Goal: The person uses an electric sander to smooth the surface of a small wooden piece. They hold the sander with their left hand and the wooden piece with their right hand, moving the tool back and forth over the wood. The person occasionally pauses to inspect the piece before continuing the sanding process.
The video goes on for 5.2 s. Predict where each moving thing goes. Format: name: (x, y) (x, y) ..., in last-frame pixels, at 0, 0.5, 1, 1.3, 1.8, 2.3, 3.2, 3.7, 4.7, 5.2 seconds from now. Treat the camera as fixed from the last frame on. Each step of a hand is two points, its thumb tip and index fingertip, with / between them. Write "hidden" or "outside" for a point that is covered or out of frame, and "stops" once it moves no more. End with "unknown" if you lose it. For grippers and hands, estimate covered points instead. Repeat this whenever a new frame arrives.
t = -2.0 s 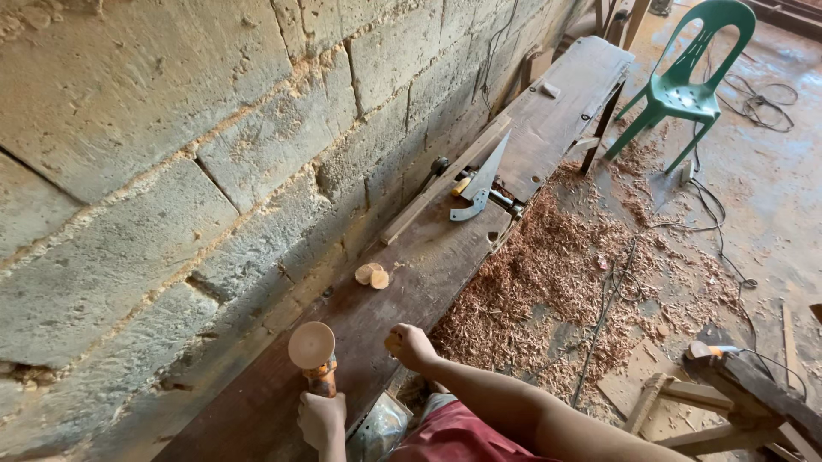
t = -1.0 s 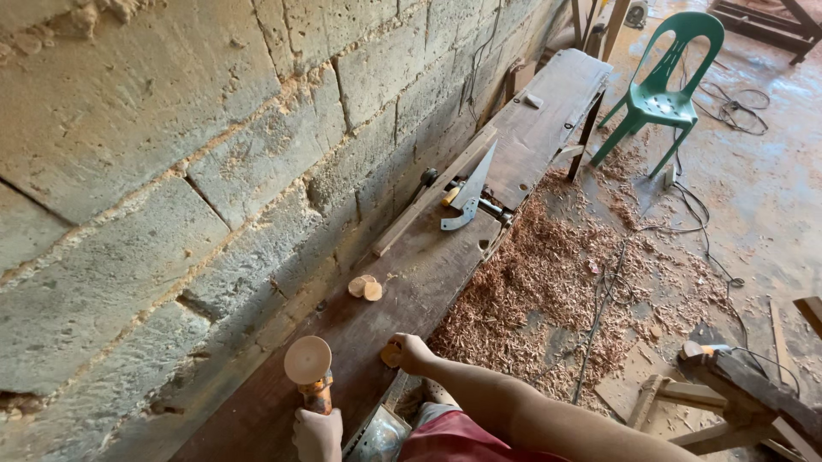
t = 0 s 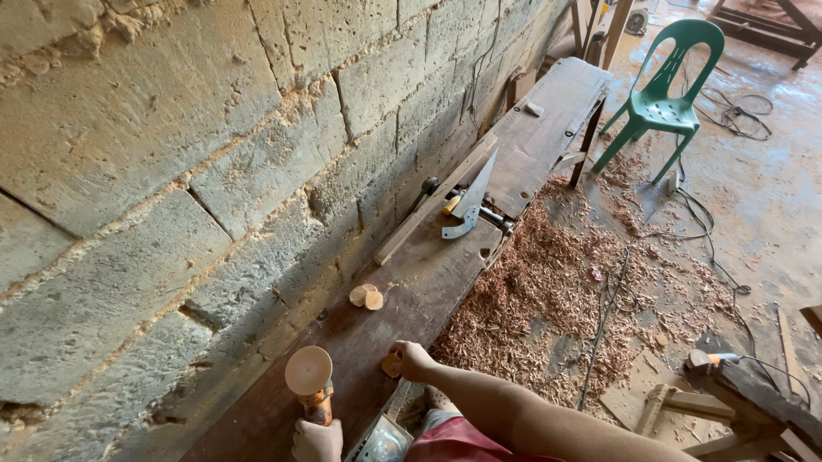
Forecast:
orange angle grinder with sanding disc: (316, 402) (318, 403) (320, 403) (322, 402) (323, 403) (314, 415) outside (310, 456) (329, 412) (363, 381)
small round wooden disc: (392, 364) (392, 364) (395, 364) (396, 364) (398, 363) (393, 378) (373, 427) hidden hidden hidden
left hand: (333, 418)/(306, 422) (337, 419)/(308, 424) (340, 420)/(311, 425) (342, 419)/(312, 424) (344, 417)/(315, 423) (334, 422)/(312, 426) outside outside (343, 454)/(331, 453) (371, 438)/(342, 421)
right hand: (392, 369)/(391, 352) (393, 369)/(392, 351) (395, 369)/(394, 352) (397, 369)/(396, 352) (399, 367)/(397, 351) (392, 382)/(389, 368) (361, 432)/(359, 427) (336, 447)/(341, 440) outside (337, 448)/(313, 451)

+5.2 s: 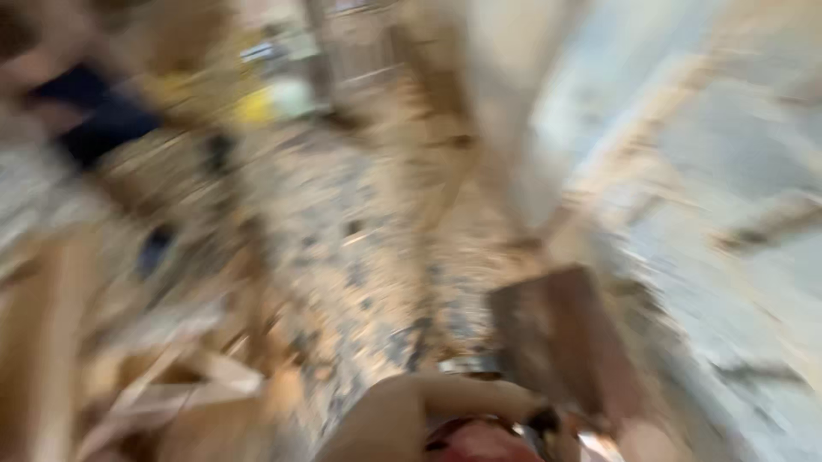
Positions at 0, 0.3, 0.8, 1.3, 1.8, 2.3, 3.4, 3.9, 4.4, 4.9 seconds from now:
orange angle grinder with sanding disc: (591, 443) (562, 400) (568, 403) (559, 400) (546, 407) (552, 414) (546, 413) (528, 387) (518, 385) (520, 389)
small round wooden disc: hidden hidden hidden hidden hidden hidden hidden outside (586, 446) (570, 422)
left hand: (526, 428)/(547, 402) outside outside outside outside/(519, 424) (491, 438)/(505, 390) (513, 428)/(513, 396) (500, 402)/(504, 369) (502, 397)/(504, 371) (498, 392)/(507, 375)
right hand: (532, 394)/(534, 370) (519, 394)/(526, 389) (539, 388)/(527, 412) (527, 387)/(515, 412) (521, 391)/(513, 413) (525, 400)/(518, 424) (522, 405)/(515, 420) outside (589, 446)/(587, 440) (574, 416)/(583, 417)

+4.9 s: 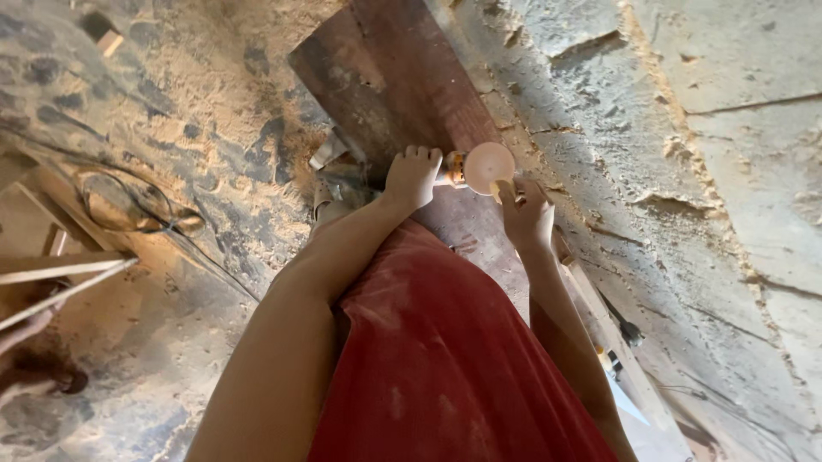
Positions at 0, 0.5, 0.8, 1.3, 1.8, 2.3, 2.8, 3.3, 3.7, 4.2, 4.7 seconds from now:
orange angle grinder with sanding disc: (447, 169) (449, 174) (451, 178) (467, 176) (445, 167) (436, 164) stops
small round wooden disc: (497, 191) (500, 197) (503, 192) (509, 183) (491, 180) (482, 196) (477, 188) (471, 187) (465, 182) (485, 184) (474, 181)
left hand: (424, 178)/(432, 158) (427, 177)/(433, 162) (435, 188)/(440, 171) (446, 184)/(449, 166) (430, 172)/(437, 156) (428, 180)/(425, 155) (430, 177)/(424, 152) (429, 176)/(424, 148) (431, 175)/(424, 150) (418, 166)/(423, 150) (423, 169)/(422, 149)
right hand: (502, 185)/(510, 184) (495, 191)/(503, 189) (511, 197)/(502, 190) (514, 183)/(507, 177) (502, 177)/(504, 174) (483, 192)/(486, 185) (483, 190)/(478, 185) (474, 188)/(469, 182) (467, 182)/(467, 176) (485, 181)/(481, 177) (475, 180)/(473, 175)

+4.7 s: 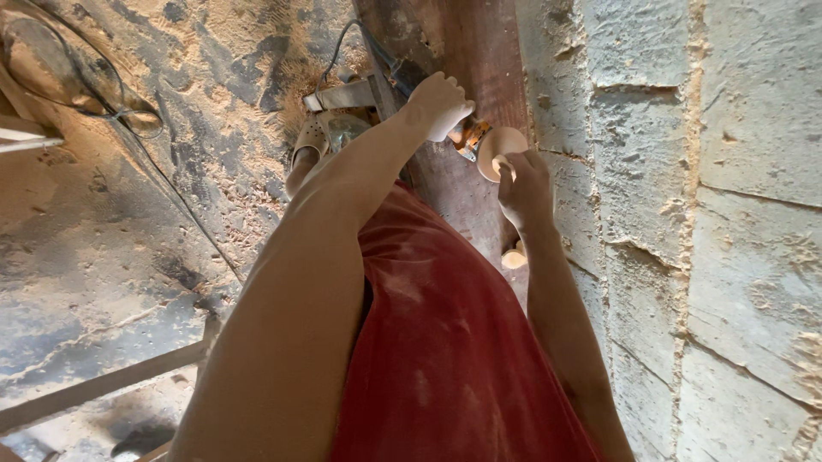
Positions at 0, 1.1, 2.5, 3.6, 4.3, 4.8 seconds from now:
small round wooden disc: (501, 166) (507, 166) (498, 149) (501, 156) (489, 148) (509, 165)
right hand: (503, 165)/(502, 160) (508, 165)/(510, 157) (503, 150)/(510, 149) (508, 158)/(510, 148) (495, 149)/(502, 143) (513, 160)/(516, 149)

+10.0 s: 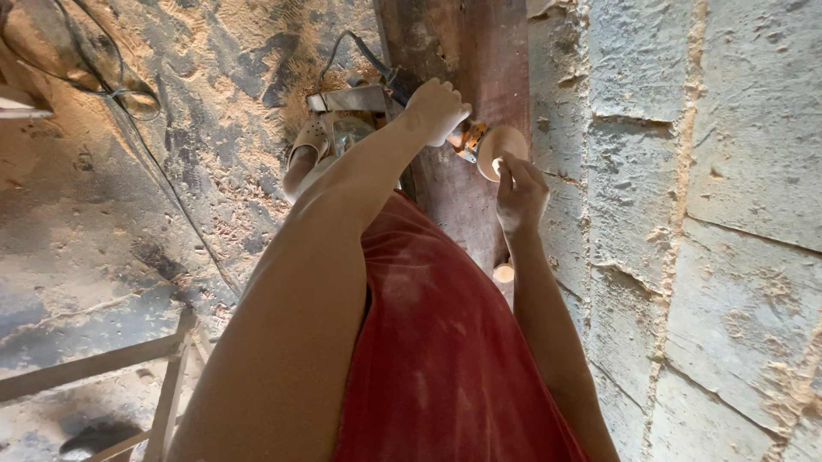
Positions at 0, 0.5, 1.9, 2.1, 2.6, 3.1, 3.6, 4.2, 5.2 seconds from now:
small round wooden disc: (498, 167) (500, 156) (497, 163) (497, 160) (506, 163) (498, 166) (487, 160) (501, 170) (484, 157)

